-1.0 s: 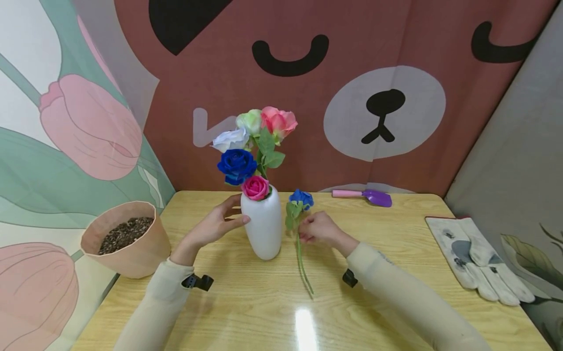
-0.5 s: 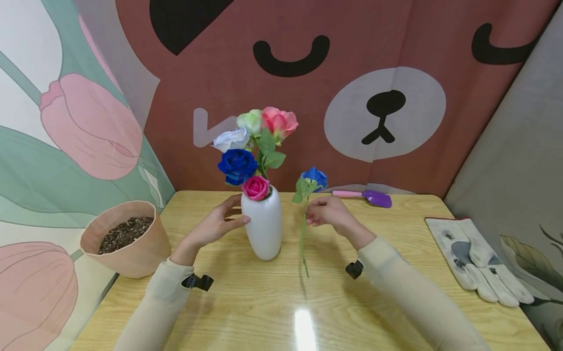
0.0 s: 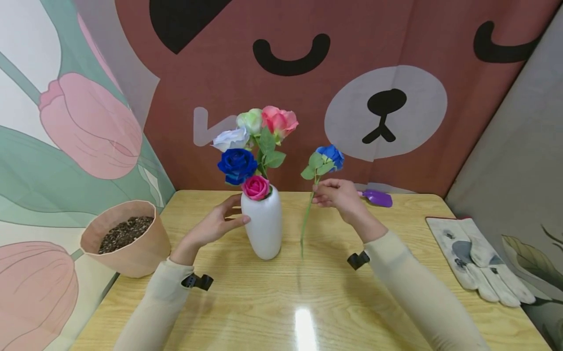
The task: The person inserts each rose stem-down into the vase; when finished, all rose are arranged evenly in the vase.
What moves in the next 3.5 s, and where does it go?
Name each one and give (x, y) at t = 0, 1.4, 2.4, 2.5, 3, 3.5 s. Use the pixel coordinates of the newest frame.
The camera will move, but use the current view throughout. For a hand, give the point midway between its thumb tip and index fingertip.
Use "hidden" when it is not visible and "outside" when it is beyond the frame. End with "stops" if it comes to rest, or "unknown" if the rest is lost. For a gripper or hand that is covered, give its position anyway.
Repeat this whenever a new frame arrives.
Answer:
light blue rose with green stem: (326, 163) (376, 130) (320, 135) (323, 137) (284, 115) (299, 145)
right hand: (316, 188) (335, 146) (283, 168) (283, 167) (274, 170) (271, 179)

